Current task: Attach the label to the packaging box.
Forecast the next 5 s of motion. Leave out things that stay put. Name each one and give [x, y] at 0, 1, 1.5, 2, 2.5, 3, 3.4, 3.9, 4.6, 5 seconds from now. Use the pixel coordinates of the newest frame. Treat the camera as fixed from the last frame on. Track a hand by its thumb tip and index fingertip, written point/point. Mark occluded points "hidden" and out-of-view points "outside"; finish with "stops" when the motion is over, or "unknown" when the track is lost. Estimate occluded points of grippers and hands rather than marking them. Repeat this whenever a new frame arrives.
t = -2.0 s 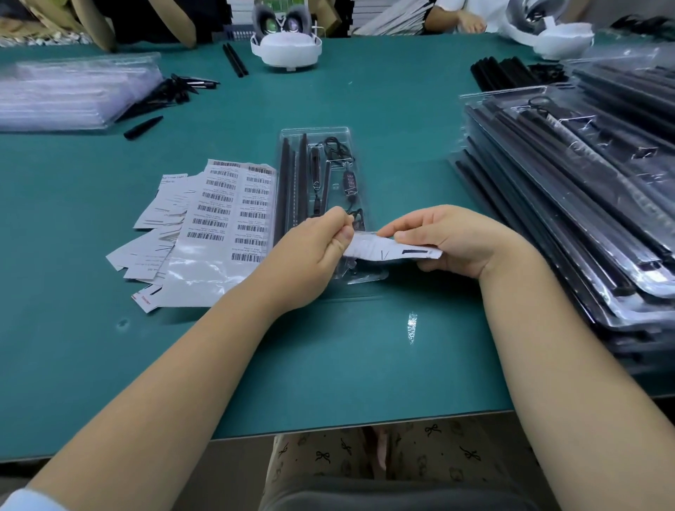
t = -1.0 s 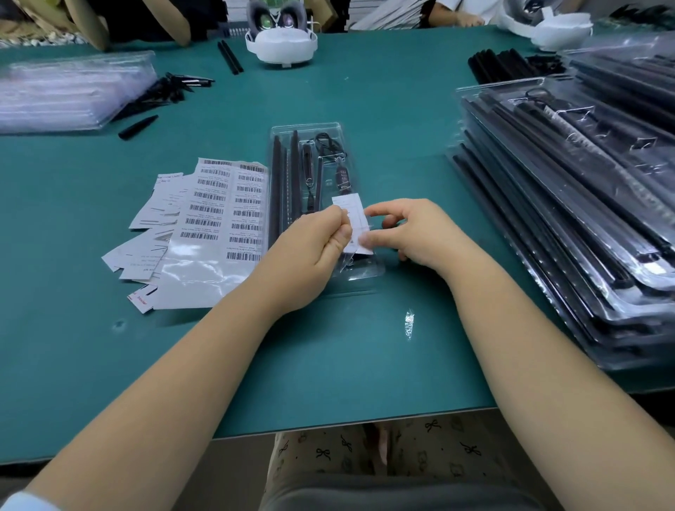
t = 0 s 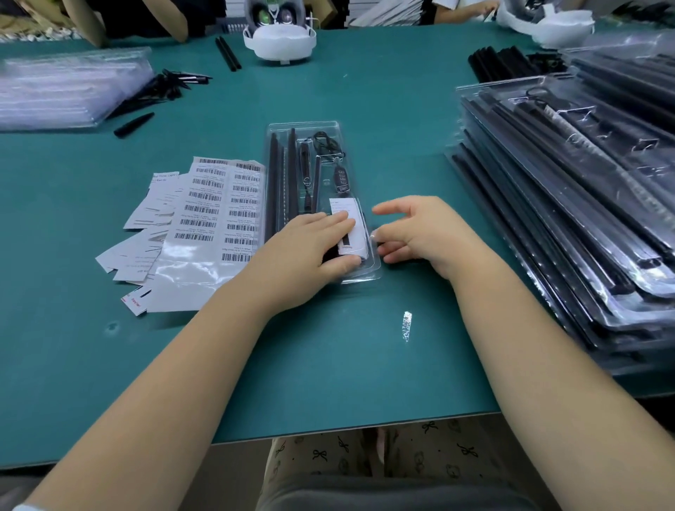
white product card: [349, 225] [347, 221] [348, 221] [347, 225] [346, 225] [345, 224] [349, 225] [349, 227] [343, 212] [344, 210]
left hand: [357, 251]/[353, 214] [354, 246]/[365, 211] [363, 249]/[363, 218] [367, 265]/[354, 215] [375, 263]/[355, 212] [365, 263]/[353, 214] [377, 260]/[360, 217] [365, 288]/[347, 197] [370, 256]/[338, 179] [373, 252]/[345, 184]
right hand: [372, 236]/[367, 223] [372, 237]/[358, 221] [358, 232]/[363, 215] [352, 229]/[364, 215] [363, 227]/[349, 236] [341, 234]/[339, 228] [368, 239]/[363, 213] [351, 256]/[385, 273] [336, 249]/[362, 257] [337, 245]/[369, 250]

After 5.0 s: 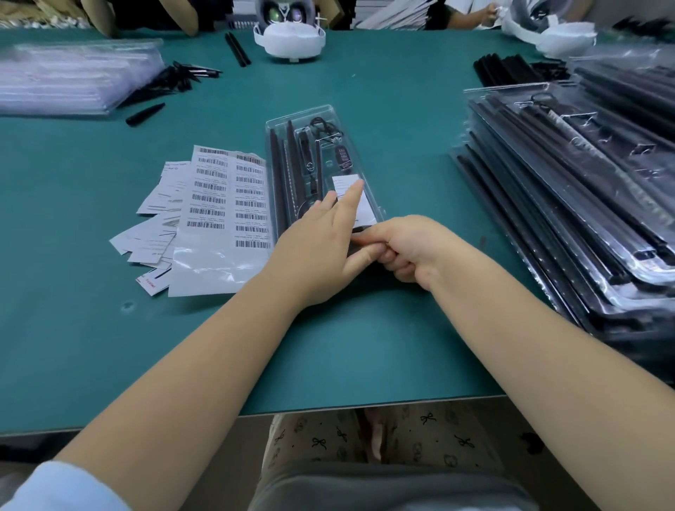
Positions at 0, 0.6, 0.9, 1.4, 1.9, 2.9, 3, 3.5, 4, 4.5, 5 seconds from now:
clear blister package with black parts: [319, 179] [337, 159] [323, 169] [359, 192] [348, 221] [366, 243] [364, 244] [357, 281] [332, 272] [333, 257] [313, 203]
white product card: [355, 201] [382, 184] [372, 190] [400, 240] [394, 260] [403, 312] [400, 310] [352, 360] [334, 350] [354, 317] [362, 239]
left hand: [382, 242]/[356, 177] [313, 187]/[320, 198] [305, 200]/[307, 182] [339, 224]/[326, 205] [322, 203]/[317, 202] [352, 236]/[359, 228] [349, 235]/[352, 229] [333, 263]/[355, 253] [307, 253]/[332, 243] [309, 234]/[320, 226] [293, 202]/[292, 196]
right hand: [347, 235]/[378, 240] [377, 231]/[376, 251] [373, 228]/[379, 252] [387, 216]/[378, 223] [369, 245]/[371, 245] [391, 216]/[395, 220] [397, 205]/[397, 217] [464, 181]/[448, 192] [418, 165]/[417, 167] [410, 143]/[401, 182] [354, 249]/[345, 264]

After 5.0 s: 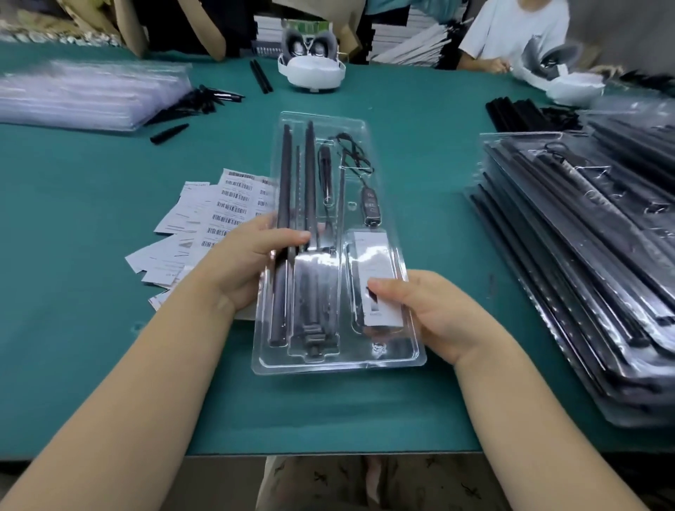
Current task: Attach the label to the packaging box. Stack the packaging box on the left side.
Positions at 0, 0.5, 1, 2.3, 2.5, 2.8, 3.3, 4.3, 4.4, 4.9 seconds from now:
clear blister package with black parts: [332, 240] [358, 243] [371, 233] [117, 251] [134, 259] stops
white product card: [378, 278] [408, 274] [416, 266] [146, 281] [156, 291] [164, 291] stops
barcode label sheet: [234, 218] [234, 218] [292, 236] [324, 265] [324, 265] [319, 264] [323, 269] [324, 281] [327, 276] [326, 283]
pile of white product cards: [176, 238] [191, 210] [229, 236] [245, 236] stops
left hand: [311, 236]/[309, 228] [220, 219]/[194, 207] [282, 228]/[257, 227] [86, 255]/[83, 244] [97, 259]/[84, 252] [101, 255]/[76, 235] [321, 292]/[308, 299] [303, 286]/[321, 291] [303, 290]/[322, 296] [298, 293]/[309, 297]
right hand: [370, 287]/[358, 301] [400, 283]/[382, 287] [409, 270]/[383, 268] [145, 299]/[166, 301] [163, 307]/[183, 309] [333, 245]/[343, 245] [340, 277]/[346, 258] [309, 278]/[306, 275] [312, 275]/[308, 276] [322, 259]/[323, 265]

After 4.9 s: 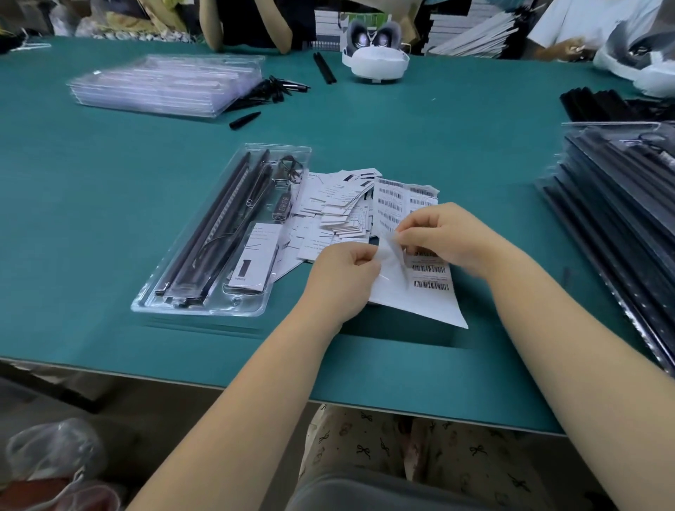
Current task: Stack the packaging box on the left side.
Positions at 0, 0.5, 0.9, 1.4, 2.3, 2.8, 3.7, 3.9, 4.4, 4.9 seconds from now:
clear blister package with black parts: [234, 228] [234, 228] [234, 228] [234, 228] [233, 196] [351, 216] [394, 237] stops
barcode label sheet: [411, 254] [402, 240] stops
barcode sticker: [399, 253] [436, 177] [380, 227] [380, 233] [408, 198] [404, 160] [436, 156] [387, 164] [329, 238] [327, 243]
left hand: [370, 268]/[379, 273] [399, 210]/[402, 224] [374, 205]/[357, 197] [369, 216]/[352, 153] [250, 169]/[236, 188] [321, 207]/[337, 207] [424, 288]/[441, 276] [308, 197]/[302, 183] [315, 240]/[292, 213] [319, 226]/[292, 206]
right hand: [393, 238]/[395, 243] [443, 175]/[439, 185] [389, 222]/[390, 226] [390, 229]/[395, 218] [418, 215]/[413, 198] [370, 186]/[377, 184] [435, 171]/[444, 157] [384, 159]/[389, 179] [325, 222]/[333, 239] [319, 232]/[334, 244]

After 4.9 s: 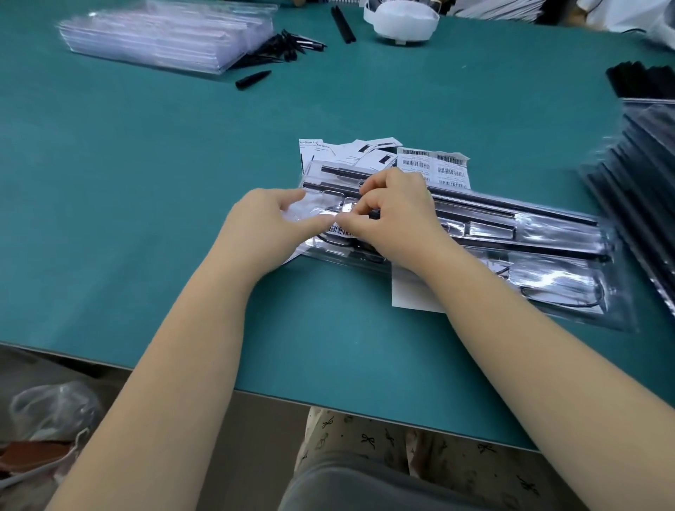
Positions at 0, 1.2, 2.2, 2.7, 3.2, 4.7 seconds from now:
clear blister package with black parts: [459, 238] [459, 238] [454, 241] [449, 242] [396, 151] [209, 186]
barcode sticker: [342, 225] [347, 227] [349, 215] [345, 218] [273, 184] [212, 213]
left hand: [335, 206]/[304, 181] [341, 205]/[301, 186] [297, 197]/[296, 208] [306, 188]/[315, 188] [206, 189]/[214, 191] [391, 187]/[359, 187]
right hand: [334, 212]/[350, 228] [358, 214]/[369, 202] [427, 170]/[422, 157] [471, 267]/[417, 279] [401, 153]/[465, 145] [438, 152]/[459, 126]

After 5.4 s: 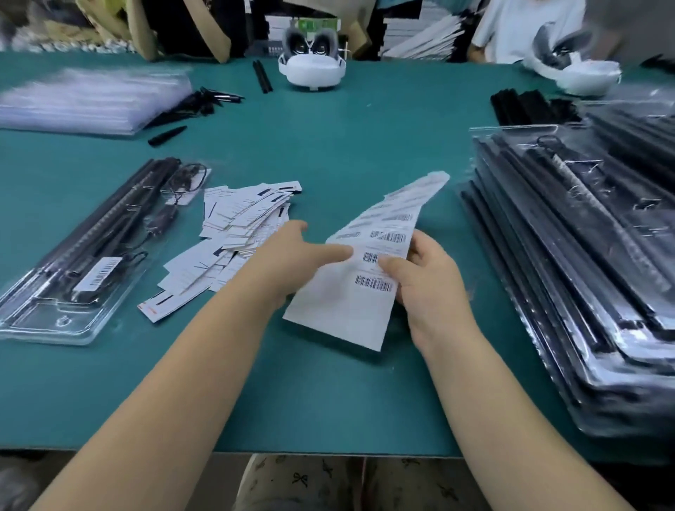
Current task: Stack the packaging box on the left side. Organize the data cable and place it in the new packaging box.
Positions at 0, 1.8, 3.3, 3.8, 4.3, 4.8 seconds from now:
barcode label sheet: [364, 261] [215, 237] stops
clear blister package with black parts: hidden [578, 213] [334, 213] stops
black USB data cable: hidden [556, 350] [354, 295] [356, 268] [367, 259] [381, 253]
left hand: [351, 246]/[310, 224] [488, 204]/[488, 194] [363, 283]/[354, 307] [366, 208]/[362, 247] [331, 219]/[355, 239] [357, 234]/[368, 233]
right hand: [380, 263]/[376, 226] [397, 318]/[413, 336] [401, 253]/[398, 242] [357, 261]/[350, 239] [357, 241]/[352, 255] [381, 215]/[371, 221]

